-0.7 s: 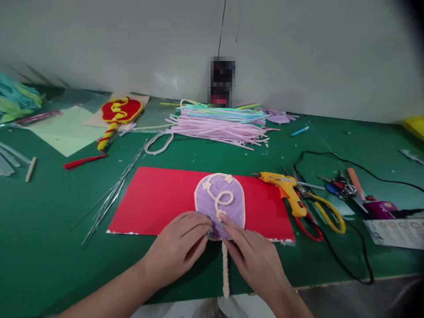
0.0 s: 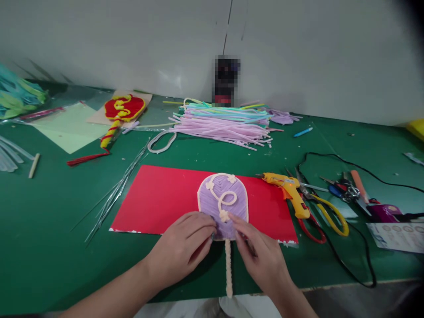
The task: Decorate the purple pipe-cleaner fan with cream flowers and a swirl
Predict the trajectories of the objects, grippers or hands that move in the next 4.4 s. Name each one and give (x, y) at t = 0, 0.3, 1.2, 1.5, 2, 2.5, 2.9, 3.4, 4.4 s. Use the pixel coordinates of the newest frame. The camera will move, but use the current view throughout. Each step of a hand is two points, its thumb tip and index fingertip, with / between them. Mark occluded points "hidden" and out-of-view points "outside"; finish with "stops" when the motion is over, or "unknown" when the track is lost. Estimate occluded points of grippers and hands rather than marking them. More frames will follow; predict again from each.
left hand: (209, 237)/(220, 233) (218, 251)/(231, 228) (203, 228)/(214, 213) (200, 226)/(211, 213) (199, 227)/(209, 213) (202, 228)/(212, 218) (194, 223)/(206, 213) (196, 215)/(202, 210) (212, 212)/(214, 215)
right hand: (241, 236)/(232, 225) (248, 231)/(242, 218) (234, 238)/(227, 224) (236, 236)/(231, 219) (232, 240)/(224, 224) (234, 239)/(225, 224) (274, 235)/(260, 229) (275, 227)/(263, 240) (267, 228)/(255, 236)

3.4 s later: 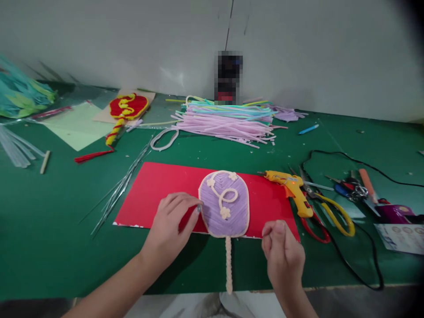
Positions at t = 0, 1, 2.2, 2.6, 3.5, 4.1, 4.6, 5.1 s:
purple pipe-cleaner fan: (225, 204) (225, 204) (217, 191) (217, 203) (214, 206) (214, 200) stops
yellow hot glue gun: (293, 185) (293, 185) (293, 185) (293, 185) (293, 185) (282, 181) (286, 180) (228, 173)
left hand: (196, 212)/(202, 207) (212, 209)/(215, 212) (192, 194)/(192, 187) (199, 199)/(200, 185) (193, 193)/(197, 190) (190, 196)/(194, 180) (177, 193)/(186, 184) (196, 202)/(203, 196)
right hand: (276, 225)/(264, 237) (267, 225)/(256, 233) (244, 192)/(237, 188) (232, 189)/(224, 185) (231, 189)/(225, 189) (303, 183)/(295, 185) (292, 185)/(292, 191) (241, 189)/(238, 191)

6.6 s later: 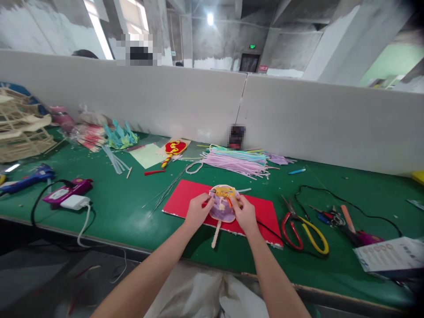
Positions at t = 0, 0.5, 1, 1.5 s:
yellow hot glue gun: (227, 193) (237, 189) (294, 192) (284, 190)
right hand: (231, 198)/(231, 203) (242, 195)/(240, 199) (286, 199)/(281, 196) (277, 197)/(269, 196)

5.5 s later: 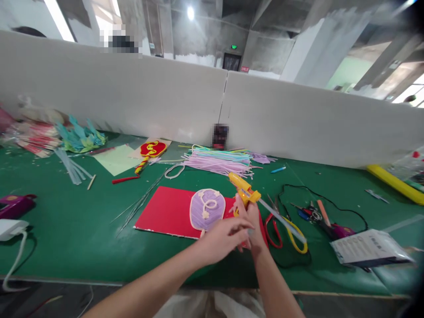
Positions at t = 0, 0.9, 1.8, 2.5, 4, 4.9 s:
yellow hot glue gun: (244, 191) (249, 184) (243, 184) (239, 187) (240, 181) (237, 184)
left hand: (248, 232)/(255, 230) (198, 196)/(197, 195) (197, 195)/(198, 194) (195, 189)/(198, 188) (190, 188)/(196, 189) (190, 188)/(196, 189)
right hand: (237, 195)/(235, 204) (247, 186)/(249, 189) (242, 186)/(243, 191) (240, 190)/(241, 196) (242, 184)/(241, 192) (239, 187)/(239, 193)

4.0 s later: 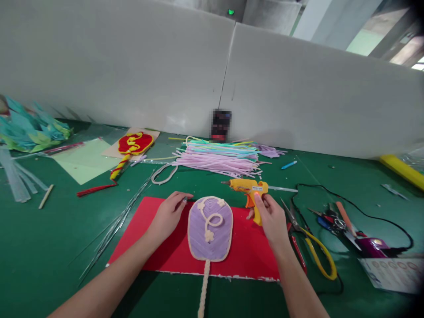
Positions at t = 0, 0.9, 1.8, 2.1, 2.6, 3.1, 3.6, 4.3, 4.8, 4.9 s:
yellow hot glue gun: (252, 190) (249, 193) (246, 198) (249, 200) (258, 196) (271, 192) (269, 193) (248, 200) stops
left hand: (185, 199)/(193, 199) (185, 199)/(194, 199) (186, 200)/(195, 199) (197, 212)/(196, 202) (197, 213)/(198, 202) (197, 212)/(197, 201) (197, 212)/(197, 201) (195, 207)/(200, 201) (218, 257)/(228, 225) (217, 257)/(228, 226)
right hand: (256, 196)/(254, 204) (252, 200)/(251, 205) (250, 205)/(250, 209) (254, 204)/(255, 212) (260, 201)/(259, 210) (277, 198)/(269, 205) (275, 197)/(268, 206) (254, 202)/(255, 211) (245, 208)/(252, 208) (244, 209)/(251, 209)

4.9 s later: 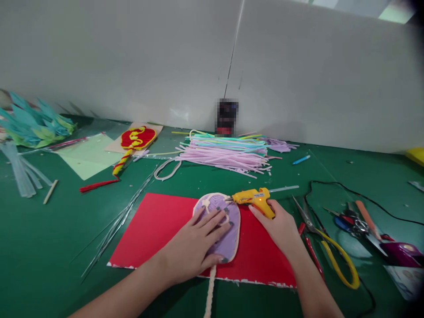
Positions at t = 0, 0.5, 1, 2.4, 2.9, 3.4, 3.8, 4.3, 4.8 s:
yellow hot glue gun: (257, 198) (261, 198) (262, 197) (266, 202) stops
left hand: (224, 259)/(235, 226) (207, 244)/(224, 226) (206, 237)/(220, 233) (207, 240)/(217, 235) (206, 240)/(217, 236) (201, 230)/(215, 219) (201, 230)/(215, 219) (169, 195)/(176, 189) (170, 195)/(176, 190)
right hand: (253, 207)/(260, 207) (252, 211)/(264, 205) (255, 211)/(265, 207) (232, 229)/(223, 214) (230, 230)/(221, 212) (230, 229)/(220, 211) (236, 231)/(227, 221) (237, 228)/(227, 216) (236, 227)/(226, 216)

